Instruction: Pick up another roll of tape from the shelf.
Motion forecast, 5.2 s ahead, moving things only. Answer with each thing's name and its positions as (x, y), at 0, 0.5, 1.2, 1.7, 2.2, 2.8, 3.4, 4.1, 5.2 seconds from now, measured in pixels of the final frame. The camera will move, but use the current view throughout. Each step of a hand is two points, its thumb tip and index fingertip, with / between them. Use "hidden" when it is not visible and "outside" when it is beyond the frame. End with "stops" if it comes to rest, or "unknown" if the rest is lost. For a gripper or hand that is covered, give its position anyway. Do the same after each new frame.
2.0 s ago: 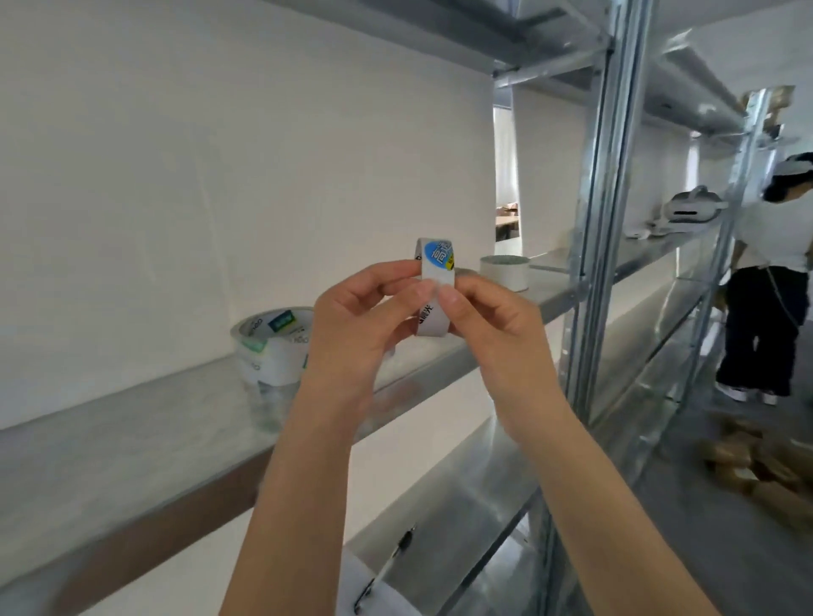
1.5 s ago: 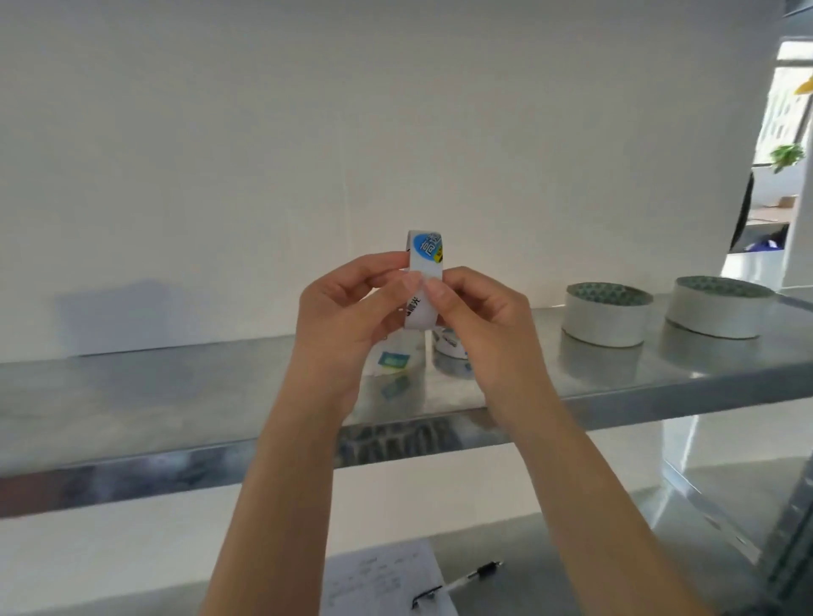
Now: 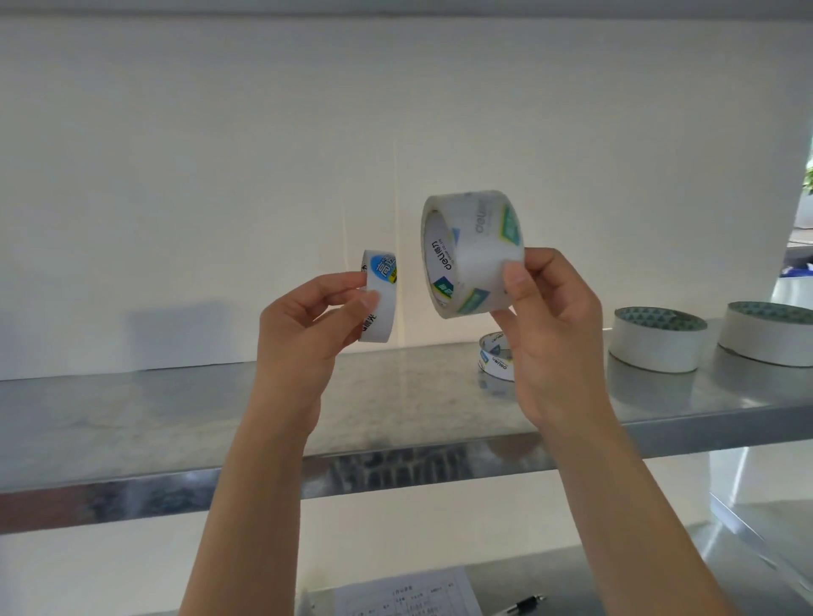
narrow tape roll with blue and yellow logo: (377, 296) (445, 359) (435, 363) (435, 363) (435, 363) hidden hidden hidden hidden
wide clear tape roll with green labels: (473, 253) (493, 258) (472, 270) (434, 278) outside hidden hidden hidden hidden
left hand: (369, 300)/(370, 282) (433, 359)/(451, 350) (471, 312)/(472, 291) (425, 314)/(428, 296) outside unknown
right hand: (504, 265)/(495, 266) (534, 268)/(521, 271) (508, 286)/(501, 290) (462, 293)/(457, 295) outside unknown

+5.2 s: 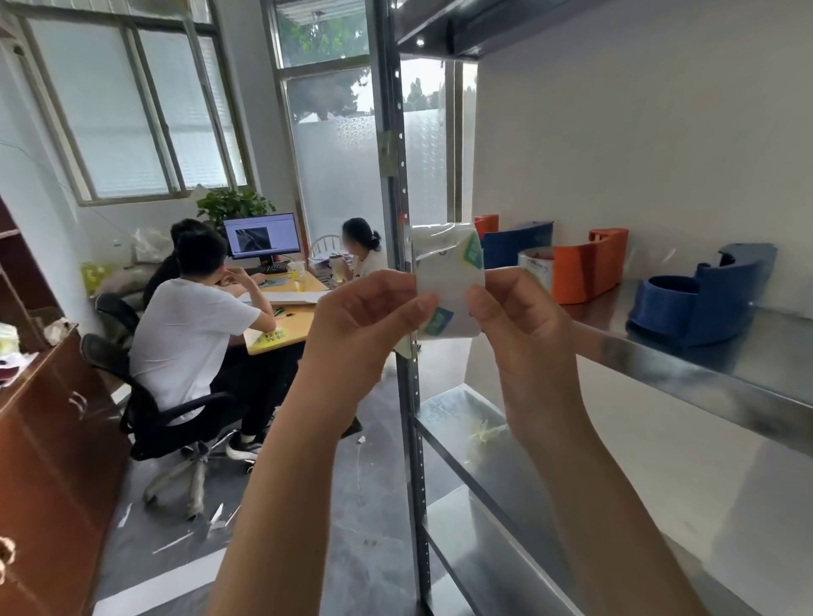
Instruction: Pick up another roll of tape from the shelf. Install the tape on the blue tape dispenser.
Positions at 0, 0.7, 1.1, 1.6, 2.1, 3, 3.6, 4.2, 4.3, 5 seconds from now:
wide clear tape roll with green labels: (448, 282) (546, 214) (621, 197) (611, 200) (680, 197) (717, 184) (720, 189) (673, 194) (663, 189) (636, 200)
blue tape dispenser: (705, 300) (705, 300) (705, 300) (705, 300) (700, 302) (716, 155) (736, 161) (720, 156) (702, 153) (683, 158)
left hand: (432, 302)/(430, 292) (523, 225)/(532, 224) (595, 211)/(610, 209) (577, 203)/(611, 204) (674, 325)/(684, 290) (666, 228)/(677, 145) (673, 244)/(686, 149) (713, 219)/(714, 197) (698, 215)/(705, 193) (683, 245)/(634, 231)
right hand: (466, 286)/(463, 286) (557, 218)/(559, 212) (621, 213)/(631, 199) (613, 217)/(619, 202) (678, 217)/(687, 200) (712, 208)/(733, 186) (718, 202)/(729, 183) (658, 229)/(685, 206) (659, 233)/(694, 208) (647, 173)/(633, 176)

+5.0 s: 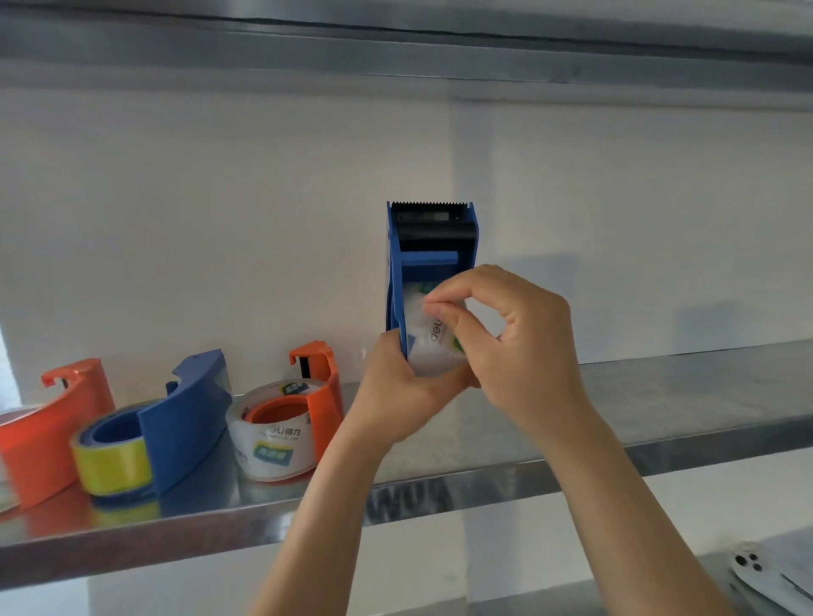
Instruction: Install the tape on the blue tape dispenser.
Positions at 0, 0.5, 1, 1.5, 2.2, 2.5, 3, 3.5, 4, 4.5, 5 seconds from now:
wide clear tape roll with green labels: (436, 330) (432, 326) (442, 350) (438, 351) (451, 352) (457, 364) (432, 345) (451, 357) (418, 378) (402, 359) (397, 357)
blue tape dispenser: (431, 279) (420, 281) (441, 307) (434, 306) (450, 303) (459, 317) (431, 298) (454, 313) (452, 336) (424, 305) (413, 302)
left hand: (485, 366)/(474, 369) (496, 337)/(491, 365) (481, 355)/(467, 377) (481, 361)/(458, 365) (488, 347)/(459, 390) (484, 358)/(465, 396) (460, 342)/(451, 384) (477, 363)/(447, 385) (455, 380)/(427, 376) (360, 327)/(375, 395) (338, 316)/(366, 372)
right hand: (435, 300)/(427, 305) (425, 229)/(415, 233) (469, 137)/(468, 146) (486, 142)/(486, 152) (596, 236)/(593, 237) (603, 204)/(601, 209) (560, 147)/(546, 148) (557, 99)/(548, 104) (564, 153)/(555, 160) (466, 304)/(468, 315) (464, 289)/(438, 272)

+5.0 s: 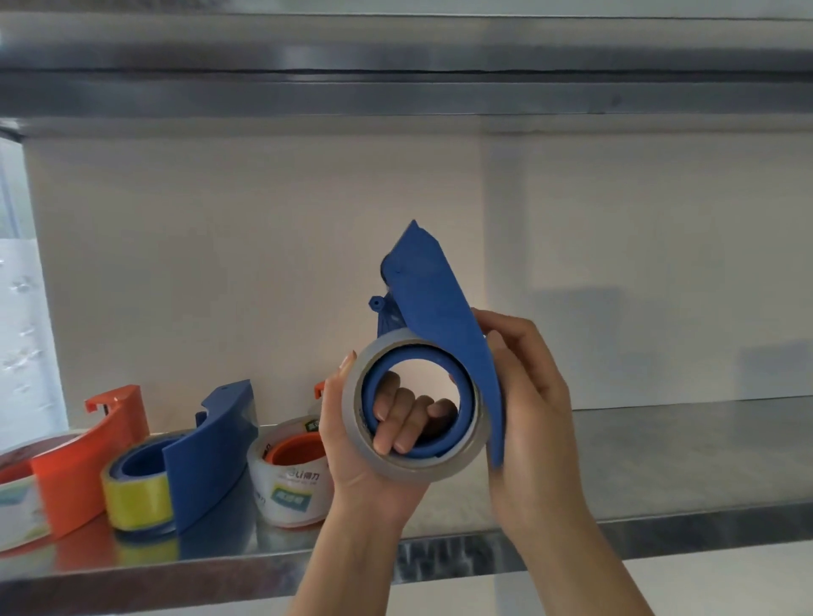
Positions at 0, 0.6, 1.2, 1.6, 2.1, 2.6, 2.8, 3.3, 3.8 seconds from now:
wide clear tape roll with green labels: (415, 405) (460, 390) (435, 380) (441, 399) (448, 453) stops
blue tape dispenser: (433, 349) (480, 340) (452, 332) (456, 360) (463, 426) (459, 429) stops
left hand: (356, 358)/(383, 421) (391, 350)/(435, 348) (379, 360)/(406, 340) (401, 359)/(406, 339) (419, 411)/(442, 402) (415, 413)/(414, 393) (418, 413)/(413, 395) (421, 413)/(412, 397) (411, 401)/(407, 403)
right hand: (489, 334)/(461, 316) (516, 372)/(511, 334) (494, 390)/(481, 331) (501, 394)/(480, 352) (509, 405)/(471, 438) (502, 403)/(477, 454) (501, 402)/(471, 442) (494, 398)/(499, 479) (489, 402)/(503, 489)

